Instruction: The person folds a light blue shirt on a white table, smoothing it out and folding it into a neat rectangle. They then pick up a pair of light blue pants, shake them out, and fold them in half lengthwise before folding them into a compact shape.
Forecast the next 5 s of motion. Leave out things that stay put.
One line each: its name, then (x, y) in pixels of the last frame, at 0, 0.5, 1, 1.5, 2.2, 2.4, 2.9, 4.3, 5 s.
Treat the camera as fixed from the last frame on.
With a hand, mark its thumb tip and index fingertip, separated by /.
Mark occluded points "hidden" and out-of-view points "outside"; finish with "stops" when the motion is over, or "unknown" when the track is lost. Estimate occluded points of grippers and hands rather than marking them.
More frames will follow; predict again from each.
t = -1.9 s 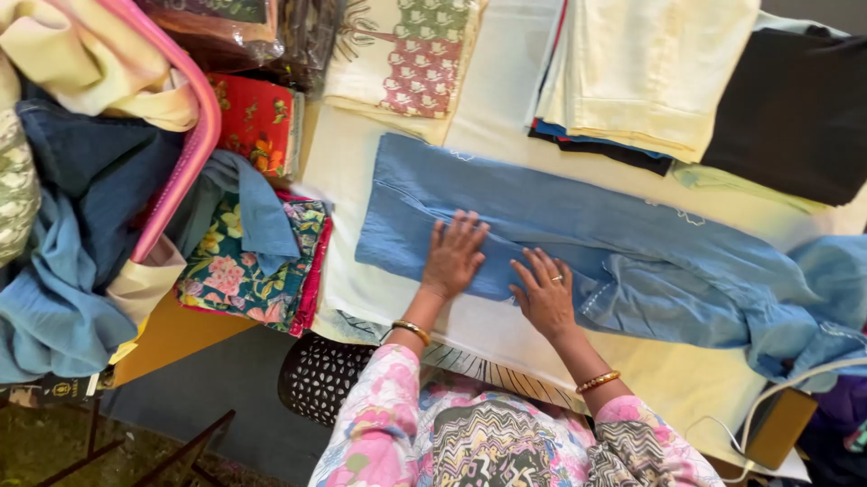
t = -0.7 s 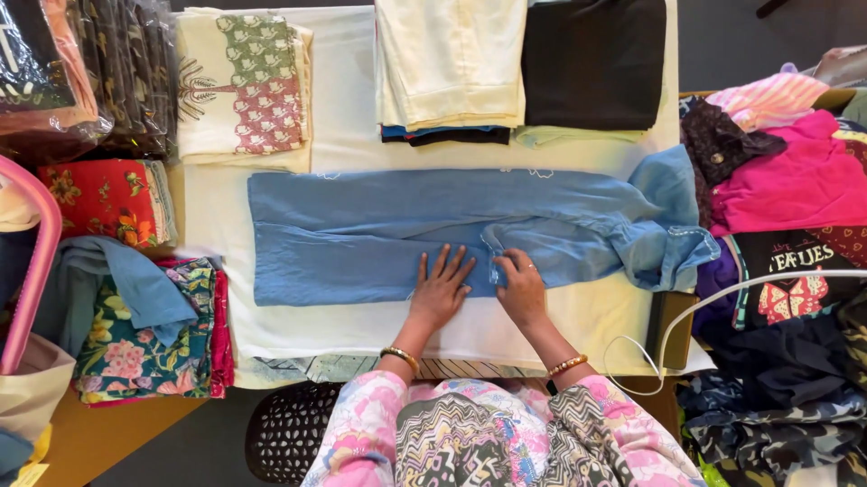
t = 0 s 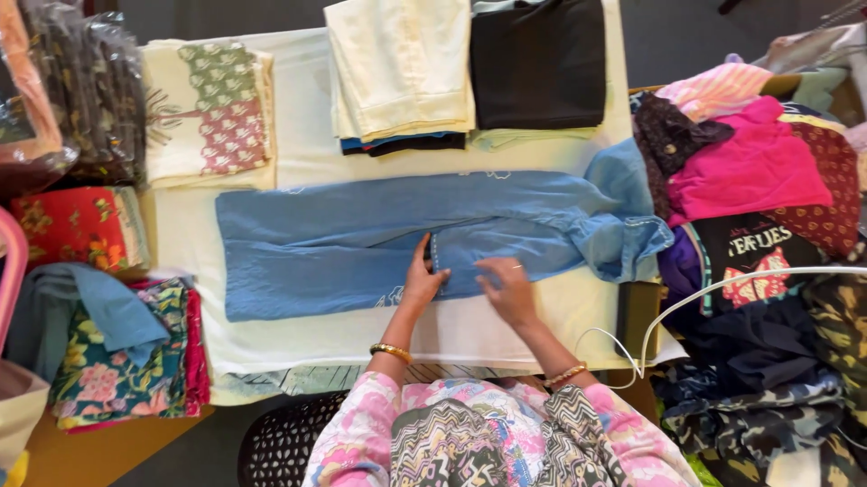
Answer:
light blue embroidered shirt: (447, 238) (457, 240) (461, 252) (439, 248) (454, 249) (437, 244) (455, 236) (368, 259) (363, 254)
left hand: (450, 271)/(427, 233) (500, 264)/(501, 245) (468, 228)/(491, 230) (332, 229)/(334, 220) (249, 269)/(237, 261) (253, 263)/(249, 247) (314, 250)/(293, 234) (238, 225)/(235, 217) (345, 268)/(336, 253)
right hand: (480, 279)/(480, 264) (650, 237)/(688, 227) (553, 288)/(550, 253) (659, 174)/(663, 164) (463, 223)/(457, 215) (418, 248)/(411, 237) (410, 261)/(403, 250) (511, 195)/(511, 177) (459, 252)/(448, 241)

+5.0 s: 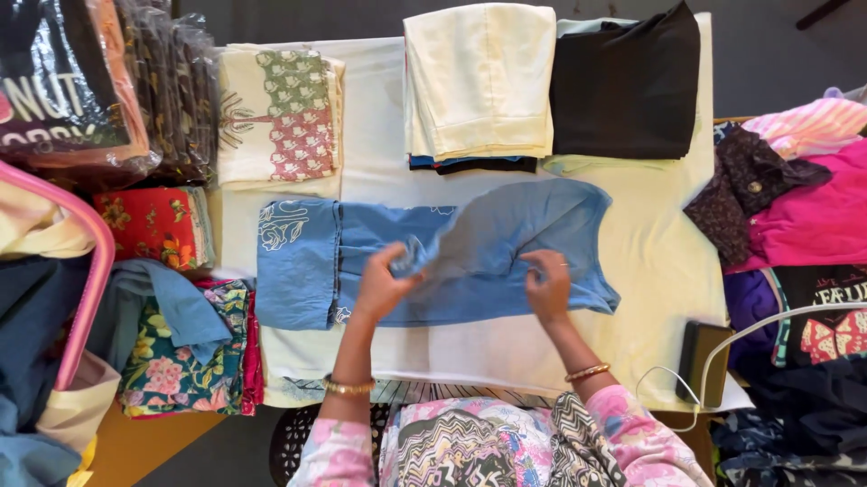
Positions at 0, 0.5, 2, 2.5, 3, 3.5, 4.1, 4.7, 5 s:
left hand: (425, 276)/(415, 260) (403, 221)/(404, 208) (380, 330)/(373, 318) (381, 319)/(361, 314) (384, 317)/(370, 315) (412, 317)/(394, 308) (384, 286)/(388, 269) (412, 246)/(394, 238) (389, 226)/(388, 224)
right hand: (535, 268)/(526, 257) (607, 202)/(618, 172) (612, 318)/(606, 292) (615, 309)/(622, 303) (622, 309)/(629, 307) (620, 311)/(622, 290) (550, 286)/(554, 261) (493, 273)/(507, 247) (499, 253)/(496, 242)

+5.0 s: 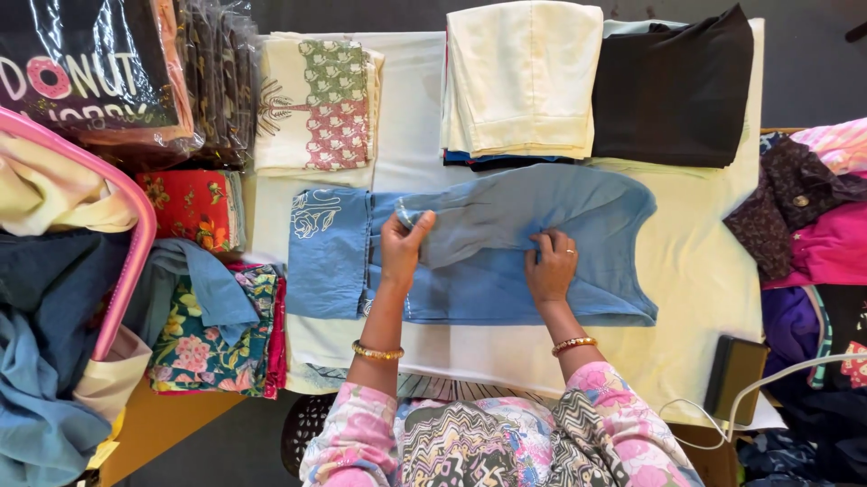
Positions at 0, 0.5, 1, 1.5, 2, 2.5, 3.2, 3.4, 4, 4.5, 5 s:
left hand: (429, 215)/(427, 213) (464, 249)/(467, 229) (579, 397)/(594, 382) (618, 415)/(648, 418) (616, 404)/(620, 388) (436, 232)/(433, 232) (538, 281)/(557, 259) (552, 259)/(560, 254) (443, 222)/(437, 214) (436, 234)/(440, 215) (427, 231)/(420, 201)
right hand: (534, 248)/(533, 237) (555, 243)/(558, 217) (637, 221)/(634, 224) (633, 229)/(624, 218) (632, 252)/(610, 226) (589, 241)/(591, 224) (588, 197)/(592, 185) (596, 200)/(598, 195) (562, 231)/(564, 219) (599, 221)/(608, 201) (613, 194)/(615, 184)

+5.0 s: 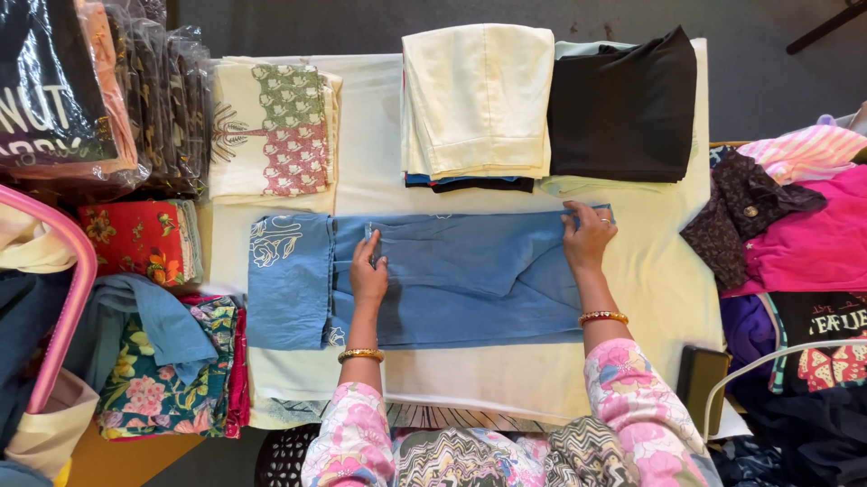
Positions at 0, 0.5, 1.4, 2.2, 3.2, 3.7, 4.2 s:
left hand: (384, 258)/(375, 228) (382, 255)/(372, 226) (410, 245)/(389, 216) (380, 256)/(363, 243) (422, 291)/(421, 272) (412, 260)/(402, 231) (420, 256)/(404, 223)
right hand: (563, 216)/(564, 206) (523, 241)/(526, 224) (541, 228)/(550, 197) (466, 287)/(462, 265) (400, 229)/(401, 224) (464, 251)/(465, 225) (483, 246)/(493, 214)

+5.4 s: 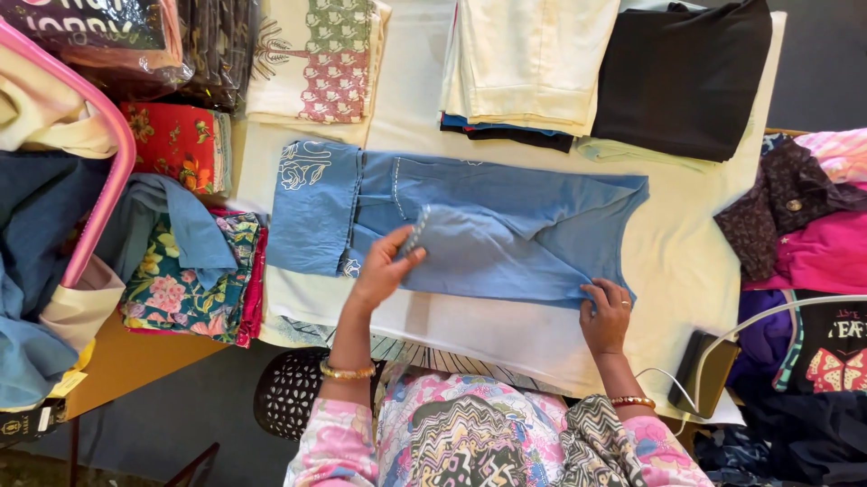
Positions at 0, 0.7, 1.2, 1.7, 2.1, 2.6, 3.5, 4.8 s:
left hand: (424, 255)/(428, 236) (400, 245)/(394, 218) (502, 277)/(512, 246) (417, 230)/(396, 205) (474, 246)/(476, 215) (479, 253)/(477, 221) (569, 260)/(567, 253) (476, 294)/(483, 265)
right hand: (591, 299)/(585, 287) (580, 302)/(568, 283) (533, 227)/(525, 218) (528, 247)/(518, 234) (490, 259)/(494, 229) (617, 289)/(634, 262) (620, 295)/(634, 298) (574, 287)/(589, 258)

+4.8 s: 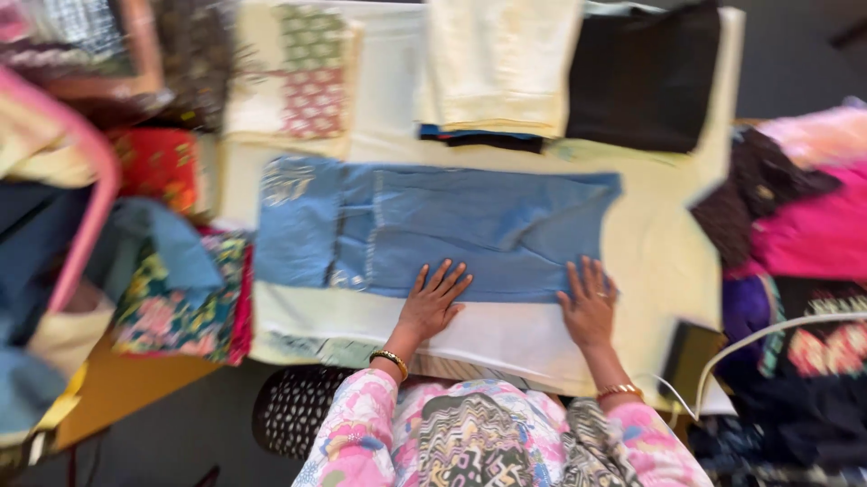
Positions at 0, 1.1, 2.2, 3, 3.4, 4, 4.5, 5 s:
left hand: (462, 304)/(468, 274) (308, 246)/(305, 236) (330, 247)/(319, 216) (389, 304)/(391, 279) (396, 311)/(404, 292) (380, 240)/(381, 218) (371, 206)/(363, 176) (303, 213)/(279, 192)
right hand: (559, 292)/(571, 262) (352, 210)/(363, 183) (338, 213)/(351, 206) (412, 221)/(419, 205) (412, 232)/(428, 211) (405, 240)/(410, 205) (381, 214)/(374, 181) (397, 212)/(410, 177)

